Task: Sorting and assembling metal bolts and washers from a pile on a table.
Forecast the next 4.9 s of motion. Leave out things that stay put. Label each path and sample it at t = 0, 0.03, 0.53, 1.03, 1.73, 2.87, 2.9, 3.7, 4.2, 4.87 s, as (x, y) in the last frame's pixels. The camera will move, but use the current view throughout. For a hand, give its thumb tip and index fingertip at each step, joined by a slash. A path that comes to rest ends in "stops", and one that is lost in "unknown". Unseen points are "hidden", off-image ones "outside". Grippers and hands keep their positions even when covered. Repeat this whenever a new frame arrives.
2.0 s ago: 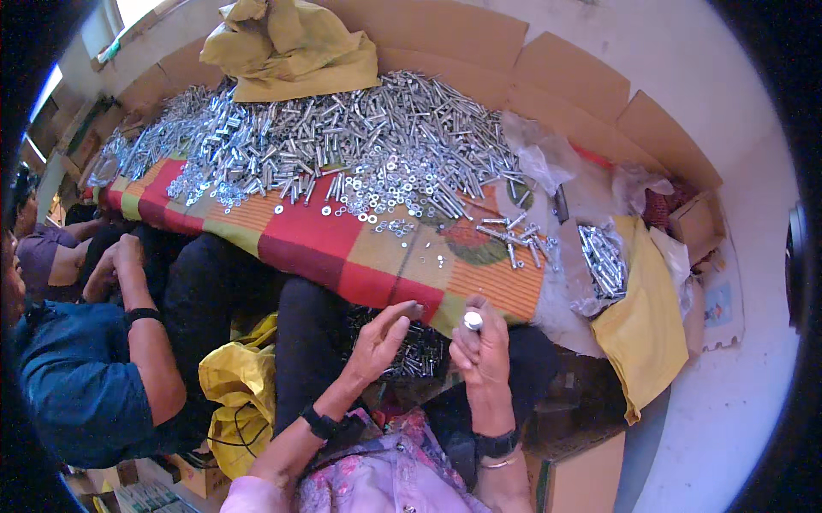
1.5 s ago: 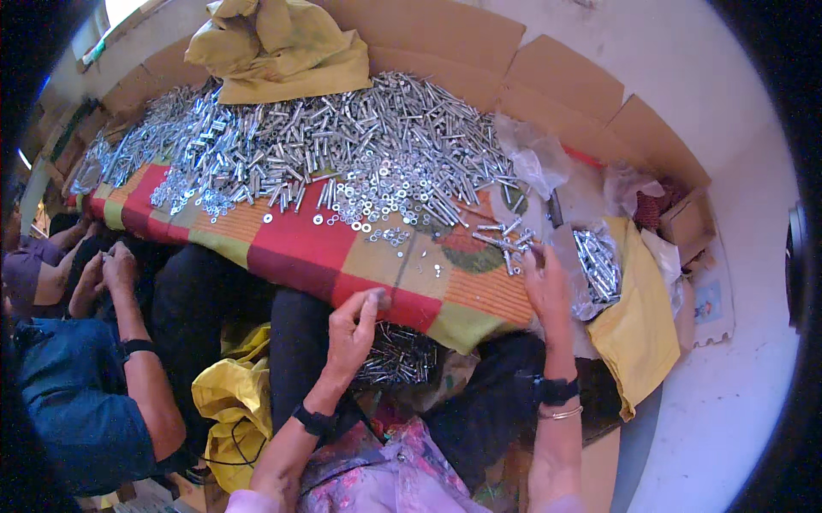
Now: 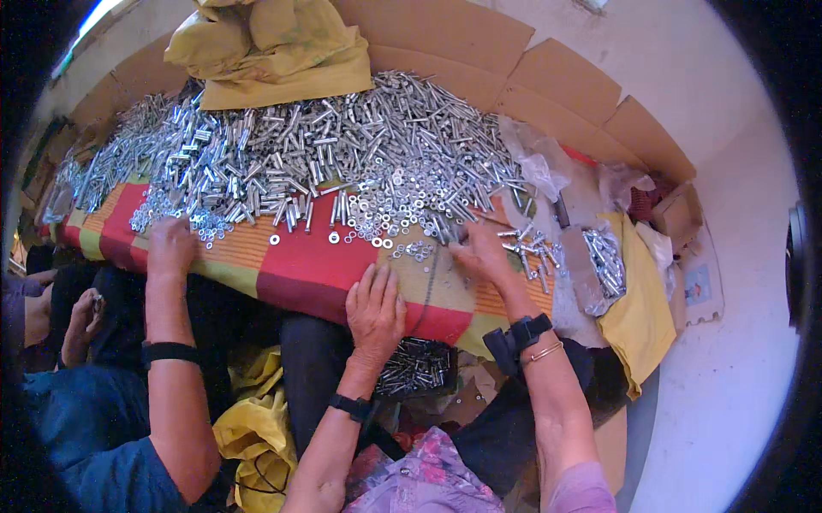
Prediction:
bunch of steel bolts: (446, 232) (446, 232) (451, 231) (447, 229) (457, 214) (489, 272) (488, 273) (491, 283) (486, 281) hidden
left hand: (400, 299)/(392, 272) (400, 299)/(392, 272) (401, 300)/(397, 274) (401, 302)/(399, 278) (398, 304)/(394, 279) (447, 288)/(447, 275) (447, 293)/(447, 279) (387, 251)/(385, 240) (326, 207)/(324, 198) (312, 178)/(298, 177)
right hand: (457, 245)/(464, 235) (458, 245)/(466, 236) (450, 235)/(465, 232) (445, 236)/(458, 238) (455, 219)/(463, 209) (486, 265)/(481, 270) (480, 268)/(476, 273) (486, 272)/(469, 271) (490, 268)/(477, 274) (552, 479)/(519, 494)

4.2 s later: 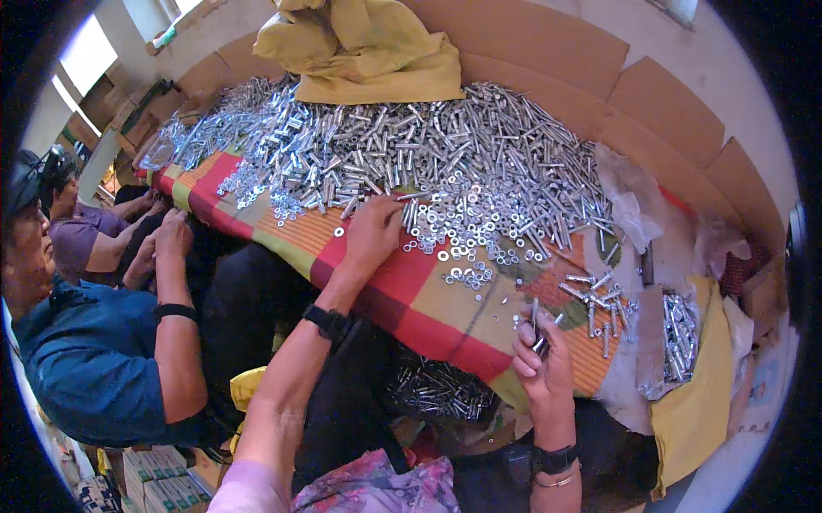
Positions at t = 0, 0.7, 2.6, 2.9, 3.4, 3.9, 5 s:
bunch of steel bolts: (536, 326) hidden (504, 324) (497, 329) (513, 337) (506, 332) (519, 337)
steel anchor sleeve: hidden hidden (456, 313) (467, 322) (503, 348) (496, 341) (514, 339)
flat steel washer: hidden hidden (399, 245) (399, 245) (440, 277) (486, 313) hidden
left hand: (398, 211)/(397, 203) (394, 180)/(382, 177) (460, 329)/(470, 324) (466, 331)/(475, 328) (441, 261)/(438, 248) (472, 326)/(479, 312) (469, 272)/(467, 269)
right hand: (545, 313)/(529, 316) outside (480, 321)/(478, 319) (484, 319)/(472, 314) (503, 319)/(488, 316) (493, 320)/(484, 317) (520, 317)/(508, 314)

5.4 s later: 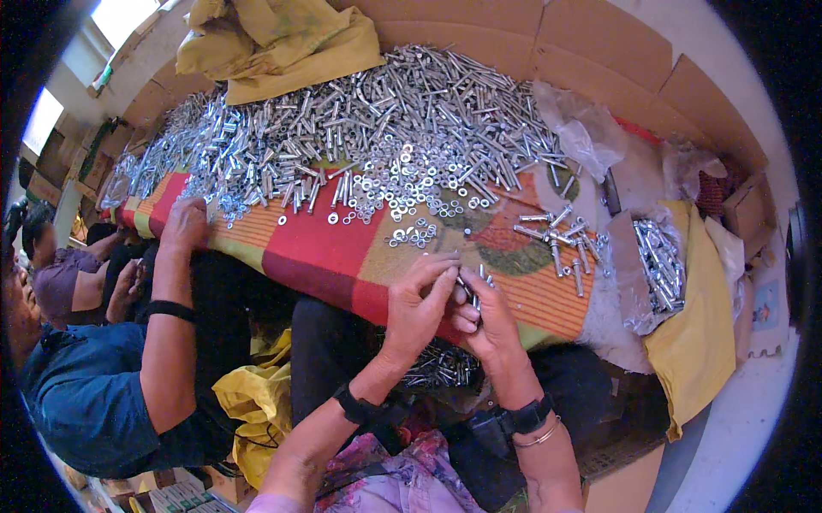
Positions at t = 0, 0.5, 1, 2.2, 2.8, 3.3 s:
bunch of steel bolts: (474, 289) (479, 285) (485, 289) (501, 290) hidden hidden
left hand: (452, 274)/(455, 265) (455, 275)/(460, 256) (420, 203)/(420, 192) (482, 275)/(481, 261) (467, 290)/(472, 267) (452, 298)/(454, 274)
right hand: (467, 269)/(462, 277) (475, 264)/(470, 274) (479, 265)/(473, 272) (508, 261)/(502, 256) (461, 253)/(452, 244) (453, 240)/(444, 225)

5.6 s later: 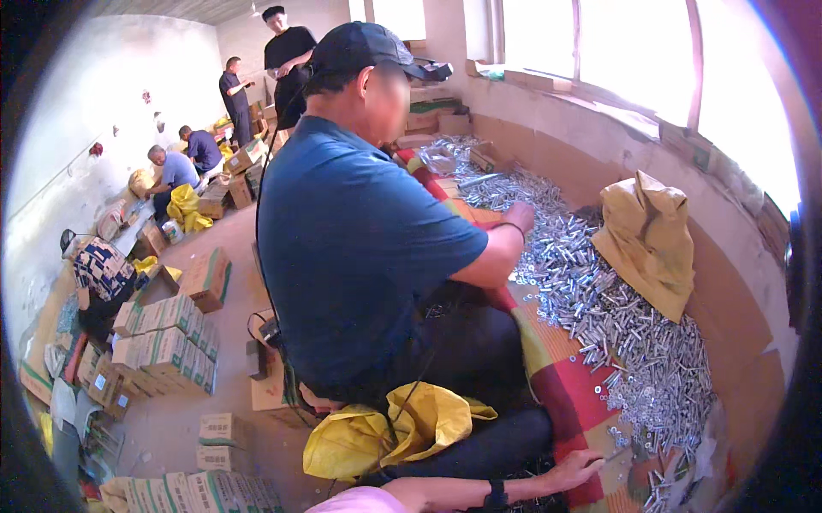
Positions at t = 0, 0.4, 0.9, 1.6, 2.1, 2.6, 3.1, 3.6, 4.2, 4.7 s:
bunch of steel bolts: hidden hidden (638, 486) (642, 480) (631, 475) (627, 475) (625, 474) (612, 470) (627, 472) (619, 469)
steel anchor sleeve: hidden hidden hidden hidden hidden hidden (605, 372) (595, 462) (622, 472) (614, 471)
left hand: (599, 460)/(598, 460) (597, 484)/(611, 465) (601, 463)/(609, 454) (628, 444)/(635, 432) (604, 392)/(606, 388) (595, 344)/(600, 340) (600, 372)/(599, 368) (592, 459)/(594, 458) (610, 423)/(614, 418) (612, 450)/(617, 446)
right hand: (652, 486)/(656, 471) (650, 491)/(660, 482) (652, 479)/(651, 468) (655, 473)/(647, 456) (638, 467)/(630, 464) (633, 465)/(623, 463) (625, 463)/(617, 463) (605, 464)/(598, 470) (633, 462)/(627, 457) (623, 461)/(617, 459)

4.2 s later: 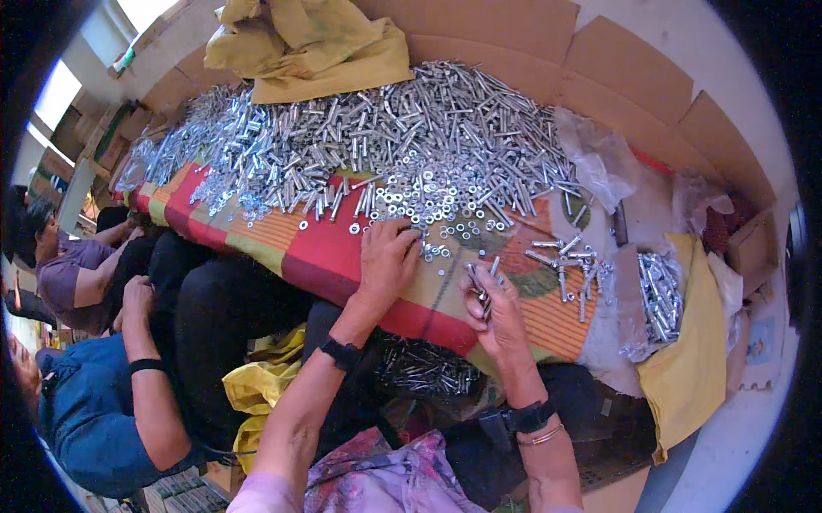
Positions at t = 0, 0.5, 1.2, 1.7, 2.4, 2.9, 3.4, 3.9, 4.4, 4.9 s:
bunch of steel bolts: (488, 285) (478, 285) (502, 283) (502, 290) (529, 298) (528, 297) (528, 296) (542, 296) (535, 305) (558, 304)
steel anchor sleeve: (480, 290) (473, 291) (497, 290) (498, 296) (524, 303) hidden hidden hidden hidden hidden
left hand: (416, 244)/(416, 235) (442, 274)/(443, 266) (449, 241)/(449, 230) (485, 282)/(489, 271) (491, 237)/(487, 225) (508, 264)/(505, 255) (510, 288)/(508, 275) (517, 299)/(523, 281) (511, 317)/(517, 291) (466, 350)/(476, 327)
right hand: (483, 269)/(471, 268) (472, 274)/(464, 275) (498, 266)/(494, 265) (502, 273)/(498, 283) (527, 280)/(515, 277) (534, 276)/(527, 286) (530, 276)/(526, 292) (541, 283)/(539, 272) (532, 295)/(524, 288) (463, 352)/(451, 339)

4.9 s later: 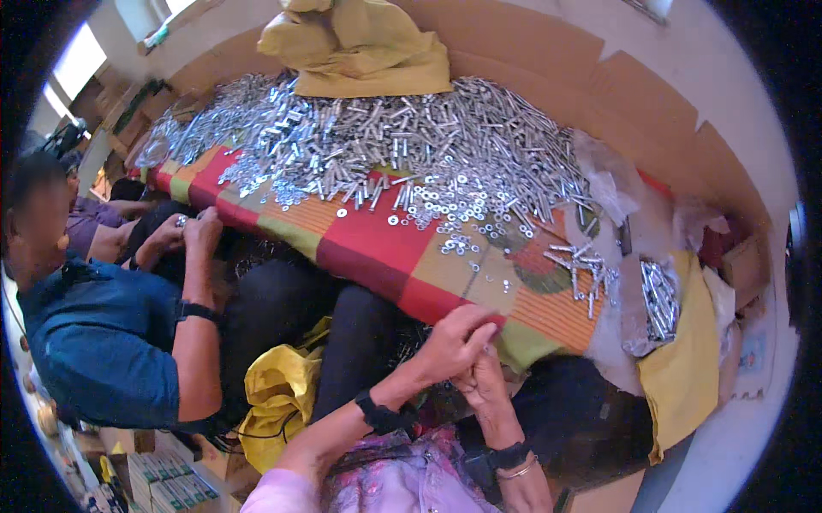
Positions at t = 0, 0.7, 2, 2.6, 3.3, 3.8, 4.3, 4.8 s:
bunch of steel bolts: (570, 301) (603, 299) (519, 288) (513, 285) (517, 283) (527, 279) (512, 286) (518, 287)
steel anchor sleeve: hidden hidden hidden hidden (456, 179) (482, 264) (482, 289) (517, 283)
left hand: (492, 335)/(500, 314) (470, 289)/(472, 270) (436, 221)/(436, 212) (450, 162)/(442, 154) (455, 190)/(451, 191) (469, 268)/(473, 266) (473, 288)/(474, 290) (464, 246)/(465, 236)
right hand: (487, 338)/(474, 327) (597, 295)/(595, 287) (523, 269)/(506, 275) (514, 268)/(500, 275) (516, 268)/(505, 271) (511, 264)/(503, 273) (489, 277)/(486, 286) (522, 263)/(512, 267)

